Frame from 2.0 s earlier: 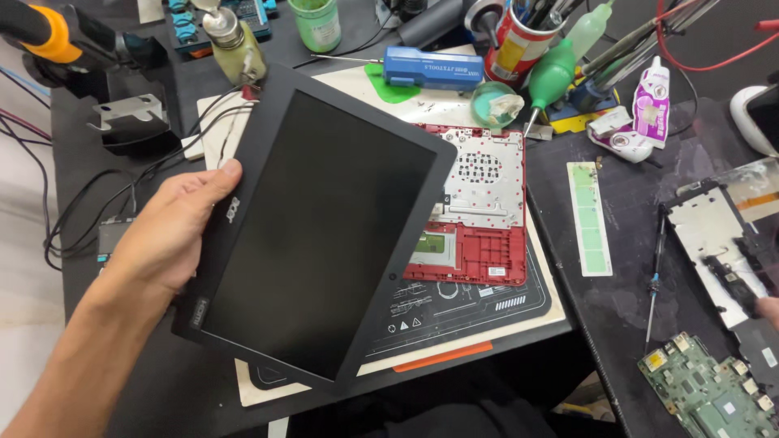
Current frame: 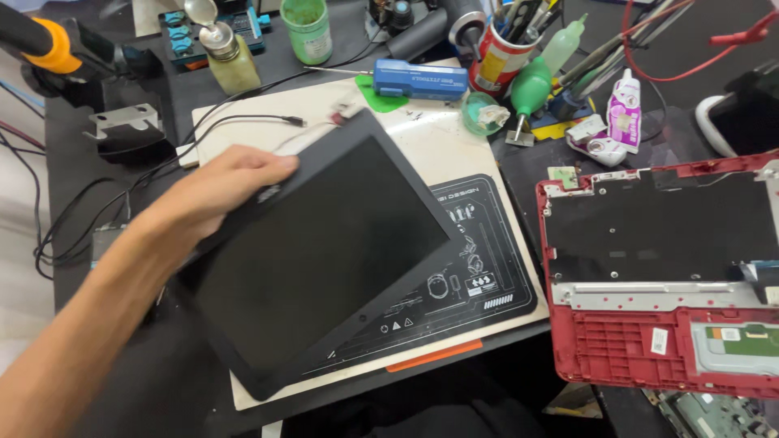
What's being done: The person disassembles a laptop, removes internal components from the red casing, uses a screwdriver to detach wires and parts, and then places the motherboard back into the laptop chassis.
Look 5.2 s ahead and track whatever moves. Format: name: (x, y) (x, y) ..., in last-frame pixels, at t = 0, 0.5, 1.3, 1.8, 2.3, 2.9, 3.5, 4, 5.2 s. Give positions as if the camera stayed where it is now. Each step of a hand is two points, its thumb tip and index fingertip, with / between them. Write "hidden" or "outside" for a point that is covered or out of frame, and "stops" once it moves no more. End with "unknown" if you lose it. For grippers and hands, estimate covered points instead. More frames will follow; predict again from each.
black Acer laptop screen: (314, 253) (394, 257) (396, 173) (396, 173) hidden hidden hidden hidden hidden
red laptop casing: hidden (612, 331) (435, 281) (437, 259) (412, 236) (414, 229) (398, 231) stops
left hand: (291, 164)/(303, 184) (428, 173)/(411, 181) (371, 141)/(381, 136) (323, 175)/(336, 158) (298, 160)/(299, 149) (298, 158)/(304, 153) (290, 184)/(286, 150) (295, 190)/(286, 151) (286, 194)/(292, 170)

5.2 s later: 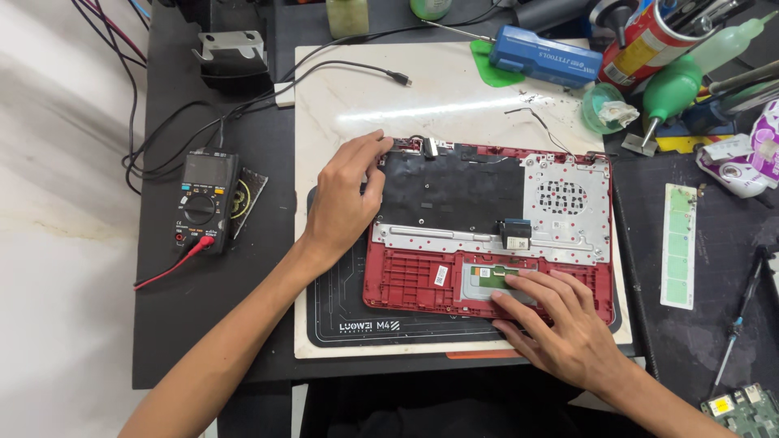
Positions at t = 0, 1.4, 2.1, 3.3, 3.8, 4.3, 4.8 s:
left hand: (374, 166)/(386, 141) (376, 177)/(379, 135) (374, 173)/(381, 138) (377, 175)/(388, 135) (363, 164)/(373, 143) (364, 168)/(384, 140) (393, 80)/(411, 81)
right hand: (501, 326)/(499, 293) (504, 336)/(506, 310) (500, 334)/(509, 323) (492, 328)/(503, 317) (498, 325)/(510, 316) (511, 333)/(508, 324) (659, 144)/(657, 117)

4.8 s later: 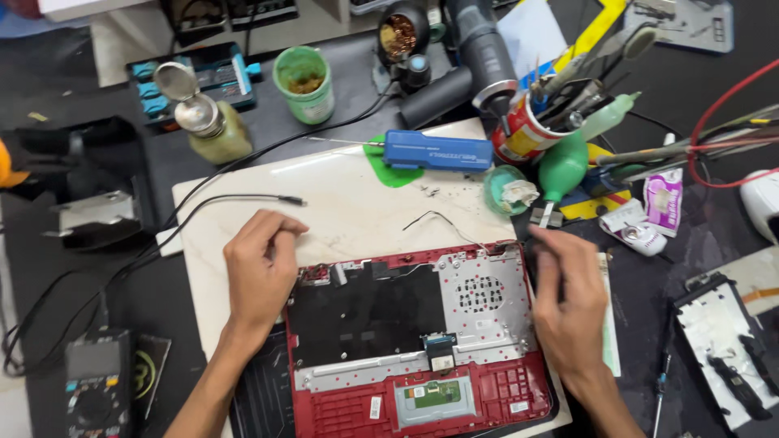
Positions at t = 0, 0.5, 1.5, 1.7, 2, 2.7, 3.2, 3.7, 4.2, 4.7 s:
black and blue precision screwdriver: (662, 372) (662, 372) (662, 372) (662, 372) (662, 372) (662, 372) (662, 372) (662, 372) (630, 377) (670, 356)
left hand: (281, 229)/(301, 225) (288, 241)/(304, 231) (285, 234)/(301, 228) (288, 235)/(302, 231) (287, 237)/(301, 233) (286, 263)/(286, 242) (285, 307)/(276, 264) (442, 323)/(451, 291) (669, 398)/(669, 374) (665, 405)/(663, 375)
right hand: (545, 253)/(537, 228) (510, 256)/(515, 230) (508, 259)/(514, 236) (503, 263)/(511, 248) (503, 270)/(506, 259) (526, 292)/(532, 265) (523, 316)/(519, 291) (688, 358)/(695, 346) (654, 372)/(685, 350) (729, 373)/(704, 328)

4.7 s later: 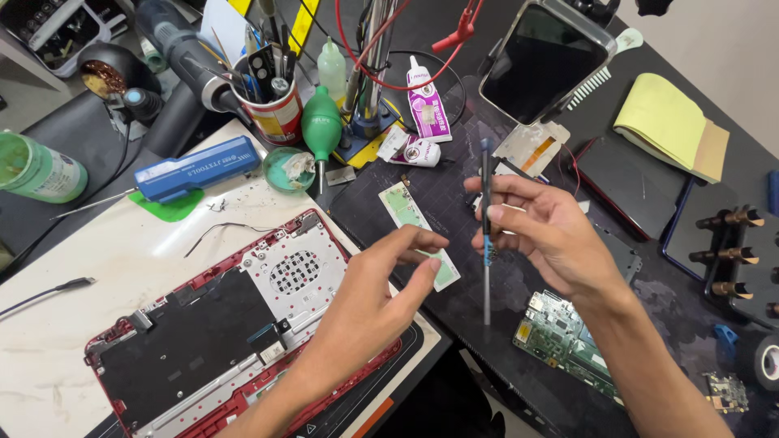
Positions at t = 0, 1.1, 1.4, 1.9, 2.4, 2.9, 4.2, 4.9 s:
black and blue precision screwdriver: (487, 225) (472, 234) (485, 222) (552, 231) (549, 227) (463, 188) (343, 183) (326, 187)
left hand: (438, 264)/(441, 243) (422, 259)/(418, 240) (420, 248)/(414, 229) (396, 221)/(387, 202) (395, 224)/(386, 208) (324, 220)/(313, 208) (283, 277)/(296, 234) (283, 273)/(298, 235)
right hand: (494, 212)/(476, 191) (482, 244)/(500, 221) (493, 231)/(517, 210) (582, 231)/(620, 224) (574, 231)/(608, 222) (458, 187)/(470, 167) (330, 193)/(330, 145) (313, 184)/(336, 132)

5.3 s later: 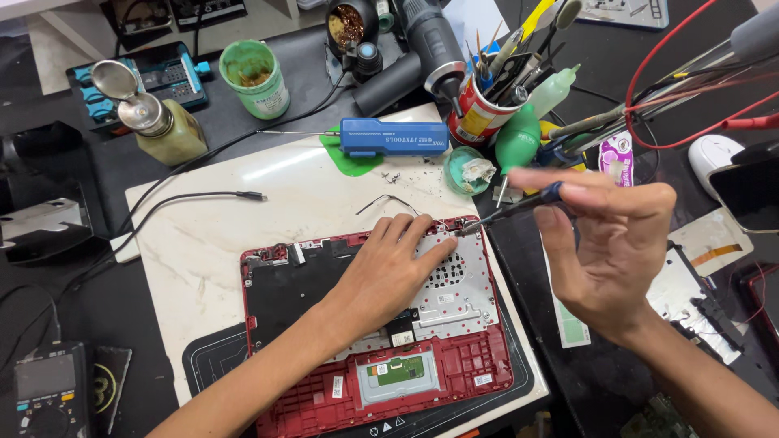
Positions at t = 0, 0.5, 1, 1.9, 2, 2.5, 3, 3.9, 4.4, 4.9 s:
black and blue precision screwdriver: (511, 209) (511, 208) (506, 206) (347, 222) (349, 225) (360, 232) (363, 235) (367, 240) stops
left hand: (418, 266)/(451, 239) (419, 265)/(450, 240) (422, 268)/(449, 244) (320, 288)/(325, 262) (314, 293)/(322, 275) (300, 301)/(306, 287) (300, 308)/(303, 294) (294, 317)/(298, 310) (289, 314)/(294, 306) (292, 319)/(294, 312)
right hand: (540, 219)/(583, 195) (548, 211)/(586, 193) (523, 212)/(561, 184) (371, 200)/(363, 157) (375, 200)/(362, 162) (394, 206)/(390, 181) (394, 208)/(387, 184) (400, 205)/(393, 192) (403, 208)/(402, 199) (404, 208)/(402, 198)

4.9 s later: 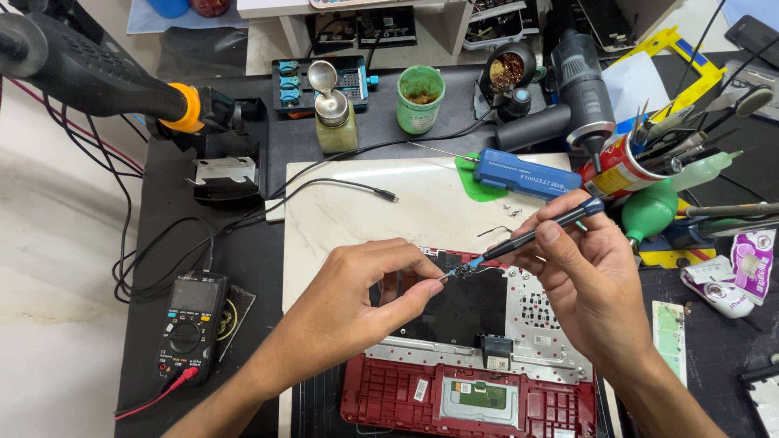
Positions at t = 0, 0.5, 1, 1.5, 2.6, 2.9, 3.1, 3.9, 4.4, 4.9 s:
black and blue precision screwdriver: (504, 248) (500, 265) (501, 277) (473, 282) (552, 270) (545, 256) (490, 240) (399, 240) (386, 240) (385, 237)
left hand: (435, 292)/(431, 287) (443, 306)/(443, 268) (452, 300)/(445, 278) (438, 285)/(438, 269) (397, 238)/(400, 242) (399, 242)/(405, 238) (380, 209)/(387, 185) (351, 275)/(360, 254) (353, 283)/(365, 257) (346, 278)/(360, 247)
right hand: (552, 226)/(547, 217) (549, 254)/(557, 235) (530, 287)/(559, 267) (478, 311)/(510, 291) (617, 280)/(642, 280) (590, 263)/(634, 247) (523, 233)/(585, 194) (398, 247)/(446, 207) (400, 231)/(435, 194) (404, 229)/(433, 202)

